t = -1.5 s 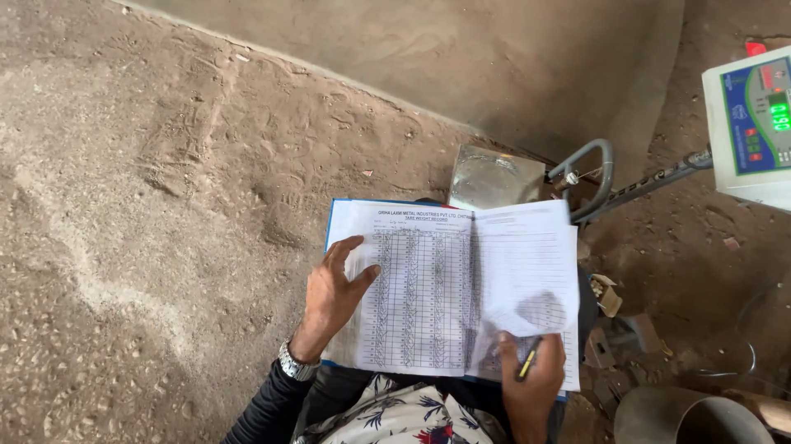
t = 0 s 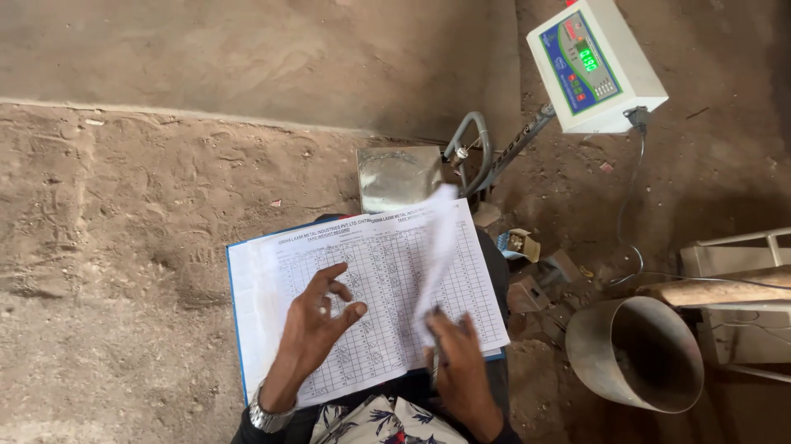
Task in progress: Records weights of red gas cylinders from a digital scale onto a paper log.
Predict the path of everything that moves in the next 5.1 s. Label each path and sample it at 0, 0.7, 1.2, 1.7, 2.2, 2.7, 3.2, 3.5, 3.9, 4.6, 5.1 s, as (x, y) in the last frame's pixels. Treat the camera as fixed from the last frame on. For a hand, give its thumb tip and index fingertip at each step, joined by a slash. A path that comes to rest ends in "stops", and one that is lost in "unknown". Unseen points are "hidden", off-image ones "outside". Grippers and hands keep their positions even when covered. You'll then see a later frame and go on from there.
dark ballpoint pen: (435, 355) (487, 352) (416, 361) (412, 361) (484, 352) (531, 364) (471, 353) (470, 352) (534, 375) (387, 345) (366, 267)
left hand: (361, 306)/(338, 272) (301, 295)/(278, 261) (314, 289)/(310, 268) (313, 288)/(311, 290) (316, 287)/(310, 282) (311, 290)/(302, 271) (303, 296)/(258, 256) (332, 306)/(293, 253) (442, 380)/(440, 315) (398, 311)/(419, 307) (372, 234)/(396, 226)
right hand: (424, 348)/(432, 316) (453, 349)/(494, 316) (410, 346)/(401, 325) (391, 372)/(394, 353) (468, 339)/(466, 335) (515, 336)/(532, 329) (452, 349)/(460, 330) (452, 349)/(459, 329) (518, 353)/(532, 325) (399, 343)/(408, 312) (454, 270)/(446, 263)

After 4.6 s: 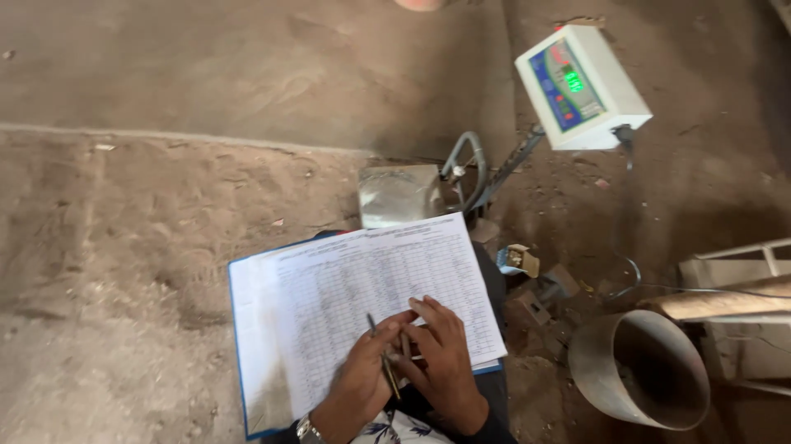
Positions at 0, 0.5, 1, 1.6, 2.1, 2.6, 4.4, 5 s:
dark ballpoint pen: (384, 358) (363, 279) (379, 186) (391, 193) (387, 193) (368, 219) (348, 262) (351, 257)
left hand: (395, 324)/(416, 319) (368, 247)/(391, 239) (395, 181)/(403, 185) (405, 189)/(412, 198) (402, 188)/(410, 196) (382, 211)/(390, 205) (366, 263)/(366, 260) (369, 247)/(368, 252)
right hand: (396, 355)/(405, 323) (447, 279)/(439, 273) (426, 181)/(421, 181) (419, 186)/(416, 187) (416, 181)/(413, 181) (398, 161)/(393, 166) (392, 168)/(388, 174) (391, 168)/(388, 177)

